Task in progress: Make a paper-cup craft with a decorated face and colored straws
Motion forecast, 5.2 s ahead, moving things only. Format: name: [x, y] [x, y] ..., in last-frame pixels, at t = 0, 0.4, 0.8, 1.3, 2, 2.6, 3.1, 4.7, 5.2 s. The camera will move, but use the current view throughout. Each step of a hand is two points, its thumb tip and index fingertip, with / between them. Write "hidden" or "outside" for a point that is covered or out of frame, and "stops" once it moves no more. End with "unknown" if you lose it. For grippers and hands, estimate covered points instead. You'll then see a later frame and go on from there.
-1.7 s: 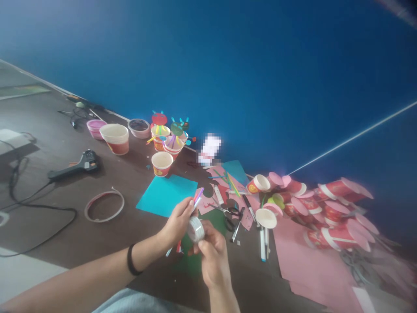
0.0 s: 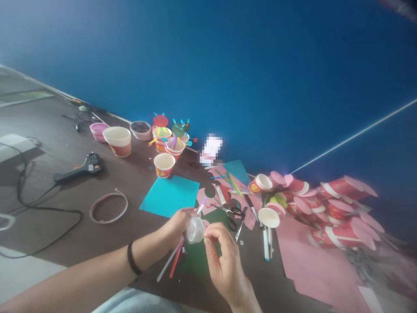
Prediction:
roll of clear tape: [195, 230] [195, 232] [191, 233] [190, 235] [190, 233] [192, 230] [192, 232] [195, 241] [193, 241]
bunch of colored straws: [182, 238] [183, 238] [180, 240] [178, 239] [179, 238] [180, 238] [180, 240] hidden [180, 249]
right hand: [209, 243]/[205, 241] [207, 239]/[202, 227] [201, 241]/[194, 238] [201, 239]/[197, 242] [200, 242]/[195, 235] [199, 241]/[198, 234] [203, 243]/[200, 231] [212, 258]/[208, 263] [210, 260]/[205, 240]

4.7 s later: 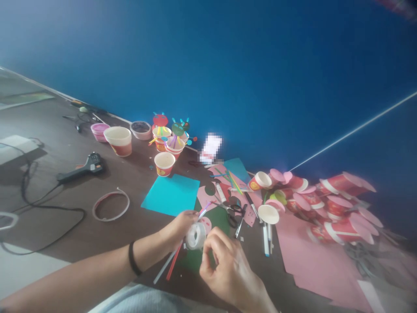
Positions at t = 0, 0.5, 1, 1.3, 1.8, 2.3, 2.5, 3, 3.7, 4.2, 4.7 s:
roll of clear tape: [195, 236] [194, 236] [195, 237] [193, 238] [193, 239] [194, 239] [192, 239] [192, 239] [190, 252] [198, 234] [195, 223]
bunch of colored straws: hidden [181, 245] [182, 244] [180, 244] [180, 246] [180, 244] [180, 243] [181, 240] [172, 210] [175, 203] [174, 199]
right hand: [212, 252]/[208, 256] [210, 254]/[205, 234] [206, 243]/[203, 244] [207, 243]/[203, 246] [206, 250]/[202, 241] [206, 242]/[202, 248] [205, 243]/[202, 253] [203, 260]/[202, 268] [208, 248]/[202, 254] [209, 232]/[205, 237] [207, 214]/[203, 219]

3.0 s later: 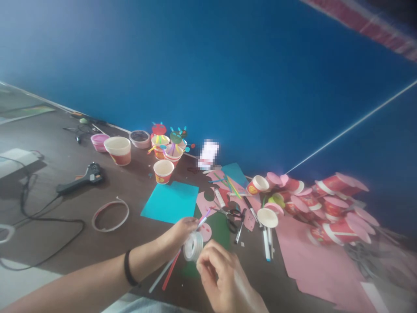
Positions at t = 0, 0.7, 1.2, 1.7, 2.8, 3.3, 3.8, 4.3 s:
roll of clear tape: [193, 246] [191, 258] [198, 240] [196, 229] [202, 231] stops
bunch of colored straws: [182, 247] [173, 218] [175, 209] [174, 206] [181, 207] stops
left hand: [205, 224]/[199, 231] [184, 220]/[188, 223] [181, 212]/[186, 213] [194, 209]/[187, 210] [197, 213]/[192, 215] [200, 214]/[193, 218] [199, 217]/[194, 219] [198, 216]/[189, 219]
right hand: [204, 266]/[203, 274] [209, 254]/[203, 260] [209, 237]/[205, 242] [207, 219]/[204, 224] [211, 220]/[210, 221] [209, 220]/[208, 220] [207, 222]/[207, 219] [203, 225]/[206, 227]

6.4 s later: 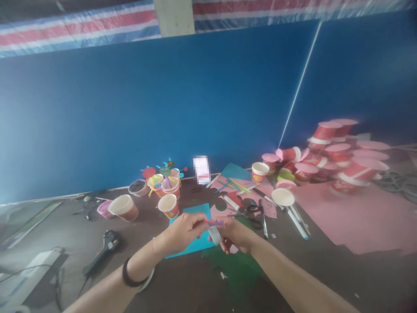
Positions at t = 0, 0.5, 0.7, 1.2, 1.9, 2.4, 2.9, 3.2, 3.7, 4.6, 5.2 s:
roll of clear tape: [215, 235] [212, 225] [211, 227] [214, 223] [209, 228] [206, 224] [208, 234] [214, 245] [219, 240] [223, 238] [234, 241]
bunch of colored straws: [192, 230] [192, 232] [192, 233] [193, 239] [192, 240] [189, 238] [187, 237] [189, 237] [193, 237] [203, 240] [211, 250]
left hand: [208, 223]/[203, 234] [209, 227]/[201, 237] [208, 227]/[199, 238] [212, 233]/[202, 245] [214, 240]/[207, 249] [205, 233]/[204, 238] [202, 227]/[205, 229] [207, 226]/[207, 228] [208, 227]/[207, 236] [217, 236]/[213, 240] [211, 259]/[214, 264]
right hand: [212, 229]/[206, 227] [213, 225]/[211, 221] [213, 226]/[211, 222] [213, 225]/[208, 220] [216, 223]/[199, 220] [209, 232]/[212, 219] [209, 251]/[213, 249] [211, 258]/[219, 256] [217, 243]/[226, 249] [216, 227]/[217, 231] [221, 227]/[222, 230]

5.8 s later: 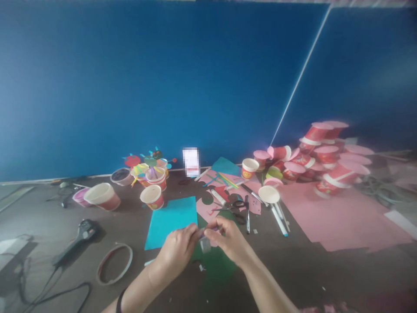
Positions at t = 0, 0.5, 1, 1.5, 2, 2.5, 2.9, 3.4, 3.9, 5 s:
roll of clear tape: [205, 244] [210, 253] [211, 248] [207, 258] [208, 245] [208, 242] [205, 242] [188, 241] [190, 229] [199, 241]
bunch of colored straws: [186, 243] [186, 251] [192, 253] [184, 257] [185, 248] [186, 253] [183, 257] [163, 239] [167, 224] [177, 227]
black-handled scissors: [235, 208] [235, 208] [235, 208] [235, 208] [235, 208] [235, 208] [235, 208] [234, 210] [244, 210] [233, 218]
left hand: [199, 231]/[195, 243] [202, 239]/[203, 250] [206, 242]/[207, 252] [202, 241]/[202, 252] [200, 233]/[199, 245] [203, 240]/[202, 252] [199, 245]/[199, 258] [189, 229]/[185, 239] [186, 214]/[186, 221] [196, 220]/[194, 228]
right hand: [206, 230]/[208, 235] [208, 231]/[213, 244] [210, 244]/[211, 246] [206, 241]/[210, 246] [214, 234]/[210, 230] [207, 238]/[206, 232] [201, 241]/[205, 240] [243, 216]/[237, 205] [252, 213]/[247, 211] [236, 225]/[236, 220]

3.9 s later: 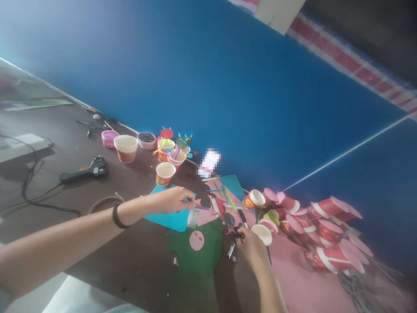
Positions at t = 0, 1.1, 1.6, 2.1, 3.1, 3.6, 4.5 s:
roll of clear tape: [193, 219] [198, 235] [200, 238] [199, 237] [184, 222] [186, 228] [190, 228]
bunch of colored straws: [176, 203] [184, 211] [184, 214] [184, 214] [174, 208] [173, 208] [176, 210]
black-handled scissors: [235, 231] [226, 233] [224, 247] [219, 247] [214, 219] [212, 207] [198, 229]
left hand: [197, 205]/[191, 211] [204, 215]/[196, 220] [205, 218]/[195, 223] [204, 218]/[196, 223] [190, 204]/[180, 211] [190, 208]/[181, 215] [192, 216]/[191, 216]
right hand: [242, 239]/[237, 234] [227, 241]/[228, 236] [221, 254]/[223, 253] [216, 255]/[218, 253] unknown

